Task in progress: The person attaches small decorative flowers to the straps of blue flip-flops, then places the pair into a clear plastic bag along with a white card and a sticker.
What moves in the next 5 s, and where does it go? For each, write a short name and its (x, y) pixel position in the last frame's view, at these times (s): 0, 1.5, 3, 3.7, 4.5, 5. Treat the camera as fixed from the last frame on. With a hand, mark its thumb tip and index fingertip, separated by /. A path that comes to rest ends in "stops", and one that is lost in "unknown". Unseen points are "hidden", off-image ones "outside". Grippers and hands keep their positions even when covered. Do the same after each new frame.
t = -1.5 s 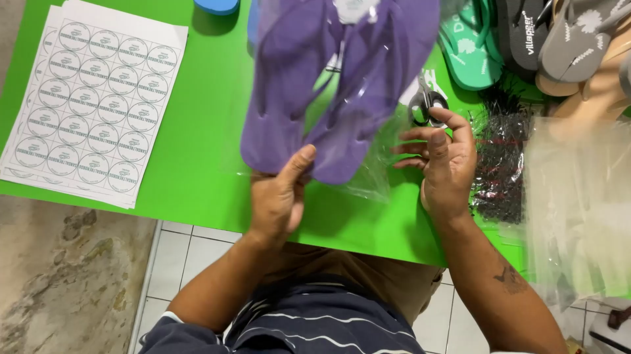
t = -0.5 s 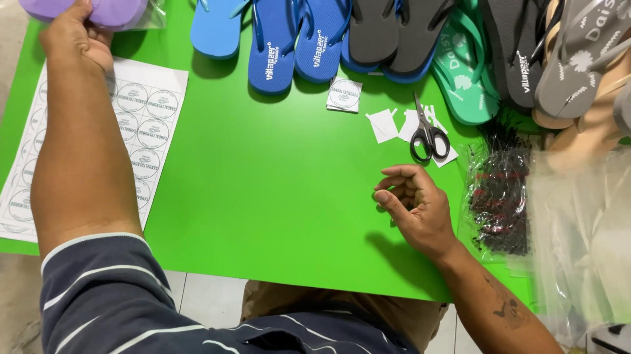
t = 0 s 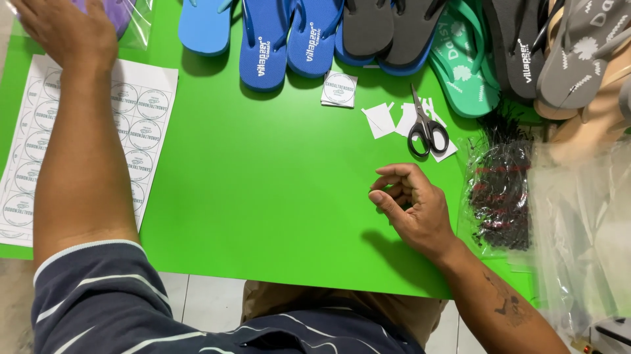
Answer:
purple flip-flops in clear plastic bag: (104, 14) (79, 18) stops
light blue flip-flop with white flower: (207, 21) (207, 21) (207, 21) outside (452, 145) (413, 146)
light blue flip-flop with yellow flower: hidden hidden hidden hidden (408, 90) (372, 105)
left hand: outside (362, 124)/(347, 88) (233, 15)/outside (220, 13)/outside (397, 186)/(374, 125) (366, 147)/(337, 108)
right hand: (374, 195)/(381, 174) (372, 156)/(368, 161) (364, 179)/(367, 176) (364, 178)/(368, 177) (417, 147)/(422, 152) (414, 149)/(413, 155)

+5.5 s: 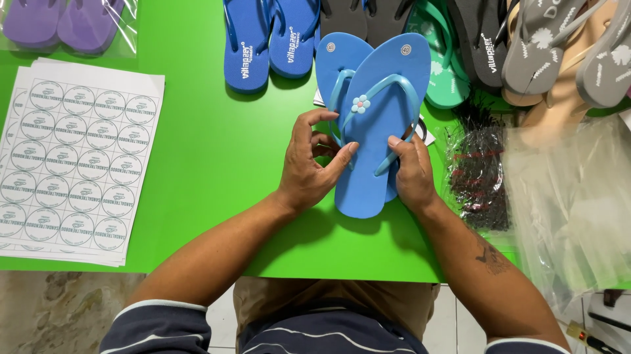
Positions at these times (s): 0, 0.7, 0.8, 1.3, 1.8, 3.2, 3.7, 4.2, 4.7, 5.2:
light blue flip-flop with white flower: (378, 124) (383, 147) (382, 146) (339, 123) (306, 113) (289, 126) (289, 124) (320, 148) (299, 184) (299, 184)
light blue flip-flop with yellow flower: (343, 98) (356, 98) (357, 94) (367, 126) (400, 114) (454, 125) (458, 129) (444, 128) (357, 149) (344, 155)
left hand: (352, 144)/(332, 116) (349, 149)/(346, 138) (354, 149)/(343, 142) (317, 116)/(319, 99) (301, 108)/(338, 113) (263, 106)/(334, 104) (269, 97)/(323, 103) (320, 122)/(299, 98) (324, 116)/(328, 99) (318, 108)/(319, 104)
right hand: (389, 133)/(388, 144) (441, 128)/(392, 108) (446, 117)/(387, 107) (394, 131)/(386, 117) (406, 145)/(408, 124) (428, 127)/(384, 110) (430, 128)/(384, 113) (443, 152)/(403, 142) (372, 145)/(383, 146) (374, 169)/(392, 129)

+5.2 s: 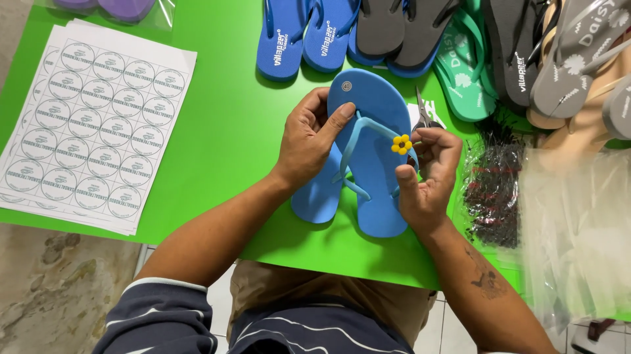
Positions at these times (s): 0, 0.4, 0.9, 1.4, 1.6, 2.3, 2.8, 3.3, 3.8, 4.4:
light blue flip-flop with white flower: (320, 175) (320, 175) (320, 175) (320, 136) (321, 135) (324, 128) (329, 130) (336, 151) (338, 157) (341, 160)
light blue flip-flop with yellow flower: (373, 152) (377, 171) (392, 175) (405, 162) (407, 162) (400, 175) (398, 178) (398, 179) (394, 173) (391, 181)
left hand: (355, 102)/(355, 98) (365, 119)/(360, 116) (370, 122)/(361, 109) (352, 120)/(318, 81) (350, 129)/(317, 73) (318, 66)/(321, 76) (333, 68)/(321, 81) (347, 86)/(329, 96) (346, 90)/(337, 85) (351, 96)/(341, 93)
right hand: (401, 169)/(421, 133) (400, 155)/(406, 141) (423, 145)/(416, 155) (439, 130)/(432, 139) (442, 129)/(436, 139) (421, 137)/(420, 144) (418, 140)/(418, 149) (418, 139)/(417, 148) (416, 135)/(417, 142) (403, 141)/(407, 146)

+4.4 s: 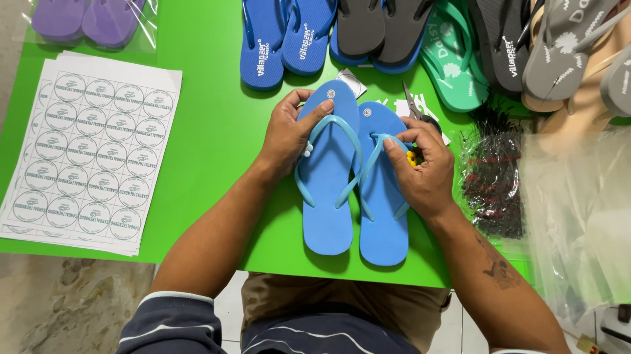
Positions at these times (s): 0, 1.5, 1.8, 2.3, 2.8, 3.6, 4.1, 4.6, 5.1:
light blue flip-flop with white flower: (328, 167) (306, 168) stops
light blue flip-flop with yellow flower: (383, 183) (369, 163) stops
thin black tag string: hidden hidden hidden hidden hidden (496, 96) (564, 49) (412, 125) (383, 122)
left hand: (334, 101)/(325, 99) (333, 132)/(312, 100) (404, 174)/(401, 140) (493, 233)/(494, 178) (485, 238)/(490, 182) (488, 245)/(495, 182) (493, 239)/(504, 180) (380, 135)/(384, 111) (344, 111)/(348, 113)
right hand: (391, 142)/(396, 146) (386, 139)/(395, 125) (528, 108)/(527, 106) (519, 110)/(514, 105) (480, 140)/(477, 137) (501, 92)/(506, 91) (575, 43)/(584, 54) (432, 124)/(434, 122) (415, 133)/(415, 131)

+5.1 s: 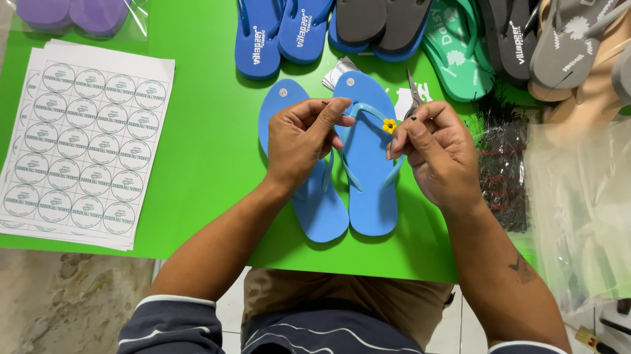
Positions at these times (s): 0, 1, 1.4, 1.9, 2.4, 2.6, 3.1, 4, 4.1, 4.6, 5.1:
thin black tag string: (383, 111) (375, 129) (364, 112) (363, 110) (362, 110) (363, 109) (362, 109) (375, 106) stops
left hand: (342, 100)/(346, 102) (367, 127)/(370, 121) (333, 98)/(337, 92) (331, 96)/(334, 88) (329, 97)/(332, 89) (329, 97)/(333, 89) (327, 99)/(331, 90) (339, 102)/(340, 96) stops
right hand: (416, 122)/(416, 120) (376, 139)/(377, 127) (396, 122)/(395, 120) (394, 121)/(397, 119) (393, 121)/(396, 119) (393, 121)/(396, 119) (394, 121)/(396, 119) (410, 113)/(412, 112) (410, 113)/(412, 112) (404, 114)/(408, 114) (410, 112)/(411, 112)

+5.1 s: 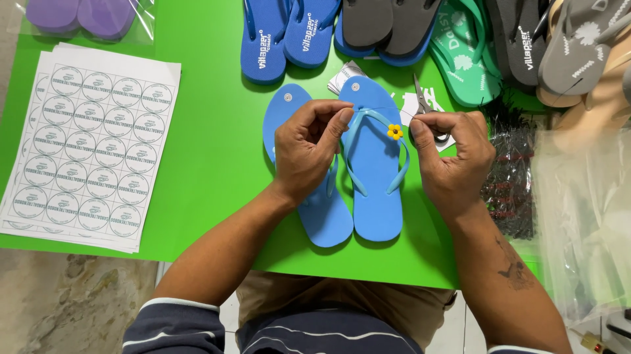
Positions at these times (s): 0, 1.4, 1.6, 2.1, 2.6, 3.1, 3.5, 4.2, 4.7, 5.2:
light blue flip-flop with white flower: (306, 165) (306, 165) (306, 165) (316, 165) (317, 163) (320, 158) stops
thin black tag string: (383, 114) (381, 132) (378, 133) (356, 144) (349, 145) (352, 143) (357, 138) (355, 143) (355, 144) (361, 145)
left hand: (350, 111)/(351, 104) (367, 128)/(371, 120) (361, 126)/(354, 107) (327, 146)/(324, 133) (340, 143)/(335, 141) (343, 139)/(338, 140) (345, 143)/(341, 135) (344, 138)/(337, 139) (334, 134)/(330, 135) (349, 146)/(355, 133)
right hand: (417, 119)/(419, 119) (384, 139)/(391, 124) (390, 135)/(393, 133) (380, 136)/(383, 138) (361, 141)/(365, 142) (360, 141)/(365, 142) (369, 134)/(375, 137) (364, 139)/(370, 140) (378, 136)/(378, 134) (373, 138)/(378, 118)

